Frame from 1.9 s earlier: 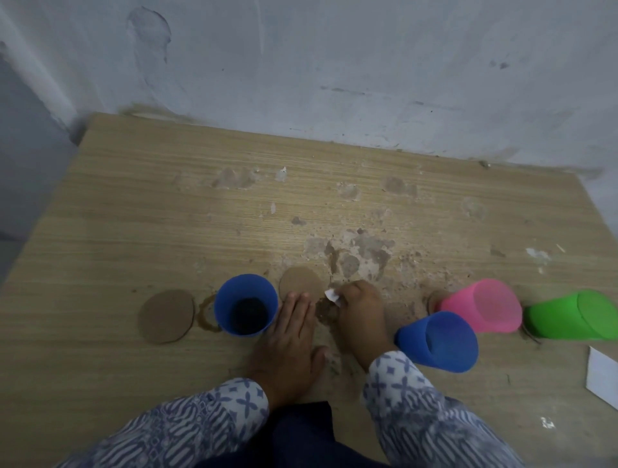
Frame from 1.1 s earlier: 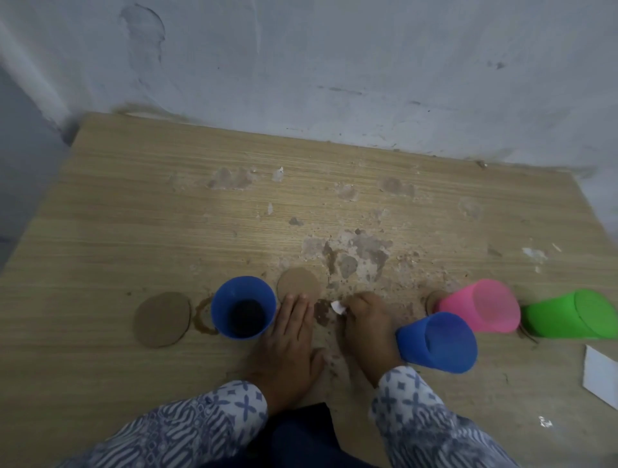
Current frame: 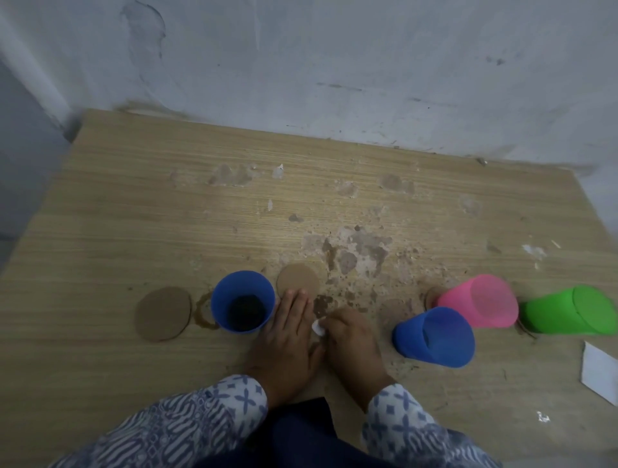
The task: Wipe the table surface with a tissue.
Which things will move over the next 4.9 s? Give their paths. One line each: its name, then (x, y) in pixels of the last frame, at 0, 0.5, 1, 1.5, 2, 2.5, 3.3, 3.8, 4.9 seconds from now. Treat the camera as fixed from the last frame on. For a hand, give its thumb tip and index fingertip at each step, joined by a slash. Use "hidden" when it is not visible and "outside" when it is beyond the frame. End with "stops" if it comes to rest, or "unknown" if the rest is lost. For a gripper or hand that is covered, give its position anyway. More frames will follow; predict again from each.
crumpled white tissue: (319, 327) (344, 308) (326, 317) (343, 296) (336, 303) (325, 307) (332, 303) (332, 302) (325, 332)
right hand: (321, 338)/(319, 330) (344, 311)/(341, 302) (326, 333)/(323, 322) (347, 324)/(342, 307) (333, 311)/(331, 297) (321, 324)/(314, 313) (335, 313)/(332, 293) (335, 318)/(329, 303) (321, 349)/(318, 335)

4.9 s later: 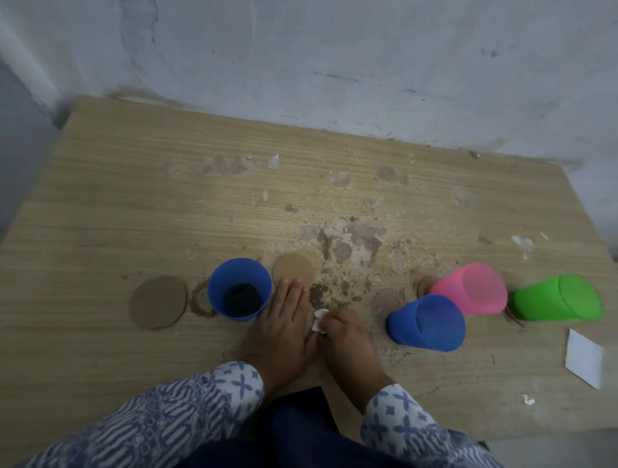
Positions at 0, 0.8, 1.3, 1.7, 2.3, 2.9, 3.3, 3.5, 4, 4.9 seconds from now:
crumpled white tissue: (320, 320) (339, 299) (321, 315) (344, 296) (329, 288) (328, 302) (332, 301) (334, 301) (339, 300) (322, 311)
right hand: (316, 337)/(313, 323) (339, 318)/(336, 295) (322, 329)/(317, 320) (346, 291)/(345, 293) (338, 292)/(331, 289) (325, 325)/(326, 320) (317, 314)/(312, 305) (317, 312)/(311, 308) (341, 301)/(339, 288) (328, 328)/(322, 315)

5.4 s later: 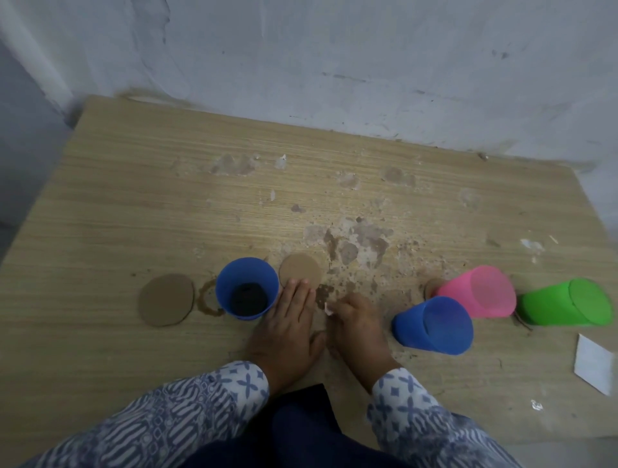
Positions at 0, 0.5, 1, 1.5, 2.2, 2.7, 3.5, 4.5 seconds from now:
crumpled white tissue: (328, 309) (334, 297) (345, 299) (325, 284) (337, 299) (343, 319) (427, 301) outside
left hand: (320, 326)/(305, 294) (319, 329)/(306, 294) (320, 330)/(306, 294) (320, 326)/(305, 294) (321, 329)/(306, 293) (320, 330)/(311, 293) (429, 319)/(424, 312) outside
right hand: (333, 328)/(328, 314) (341, 314)/(335, 303) (351, 305)/(346, 302) (332, 288)/(328, 287) (341, 305)/(341, 306) (343, 321)/(340, 321) (427, 298)/(421, 304) outside

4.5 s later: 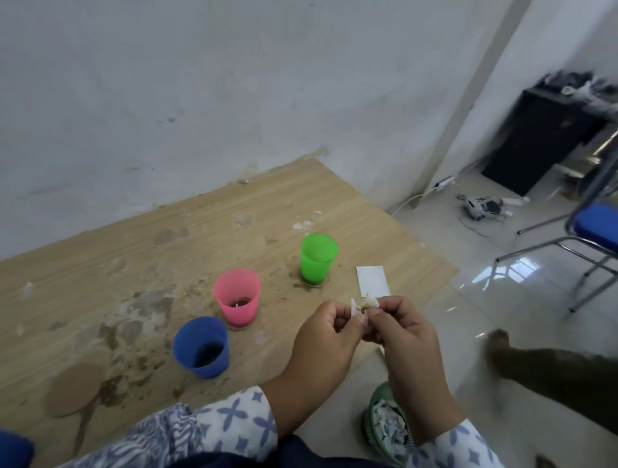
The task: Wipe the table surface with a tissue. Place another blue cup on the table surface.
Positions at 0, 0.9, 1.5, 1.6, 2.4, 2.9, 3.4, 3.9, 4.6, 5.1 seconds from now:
crumpled white tissue: (364, 307) (426, 401) (437, 399) (437, 399) hidden hidden hidden hidden hidden hidden
round cardboard coaster: (74, 389) (74, 389) (74, 389) (74, 389) (74, 389) (74, 389) (74, 389) (70, 383) (89, 379) (131, 367)
left hand: (364, 314)/(362, 317) (420, 411)/(419, 416) (430, 416)/(432, 412) (428, 415)/(428, 414) (419, 365)/(412, 350) (289, 358)/(292, 335) (121, 385)/(119, 367) (104, 387)/(78, 365) (128, 373)/(96, 343) (158, 370)/(129, 333)
right hand: (369, 309)/(368, 310) (428, 410)/(428, 408) (435, 433)/(440, 426) (435, 437)/(440, 429) (423, 357)/(423, 346) (290, 350)/(284, 343) (118, 386)/(97, 383) (129, 398)/(125, 384) (146, 398)/(143, 373) (159, 398)/(154, 389)

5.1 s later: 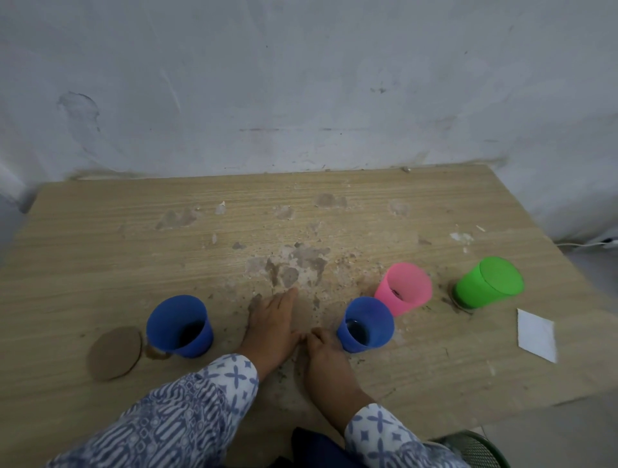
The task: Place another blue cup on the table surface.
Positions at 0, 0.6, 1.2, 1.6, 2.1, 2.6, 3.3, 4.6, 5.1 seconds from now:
round cardboard coaster: (289, 309) (294, 316) (297, 319) (297, 319) hidden hidden hidden hidden hidden
blue plastic cup: (366, 324) (366, 324) (366, 323) (361, 318) (300, 295) (297, 297) (298, 301) stops
left hand: (309, 323)/(293, 279) (318, 331)/(307, 286) (381, 348)/(352, 286) (378, 340)/(364, 296) (320, 311)/(293, 268) (310, 312)/(285, 272) (317, 319)/(272, 267) (188, 348)/(117, 299) (182, 356)/(157, 296)
right hand: (307, 348)/(301, 337) (321, 358)/(308, 341) (376, 349)/(395, 312) (368, 339)/(376, 299) (312, 313)/(314, 274) (308, 314)/(312, 277) (304, 315)/(317, 275) (190, 346)/(191, 294) (177, 345)/(205, 295)

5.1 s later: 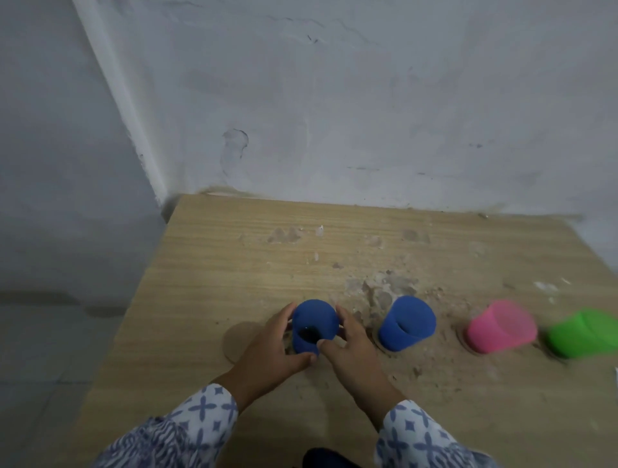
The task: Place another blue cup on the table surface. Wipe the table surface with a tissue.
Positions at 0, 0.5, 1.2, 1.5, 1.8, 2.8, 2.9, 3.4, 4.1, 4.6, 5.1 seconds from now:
blue plastic cup: (315, 326) (332, 330) (346, 332) (346, 332) (345, 338) stops
folded white tissue: (616, 374) (616, 374) (616, 374) (616, 374) (616, 374) (616, 374) (616, 374) outside outside (612, 382) (550, 331)
left hand: (317, 352)/(293, 298) (337, 351)/(321, 304) (355, 353)/(334, 303) (350, 352)/(327, 292) (370, 354)/(363, 304) (601, 415)/(605, 379) (604, 417)/(605, 380) (593, 409)/(590, 383) outside/(616, 401) outside/(613, 380) (562, 317)/(555, 312)
right hand: (317, 341)/(335, 302) (329, 350)/(349, 310) (347, 346)/(368, 315) (349, 347)/(360, 325) (376, 356)/(382, 339) outside/(617, 389) outside outside outside/(615, 397) outside (577, 334)/(577, 327)

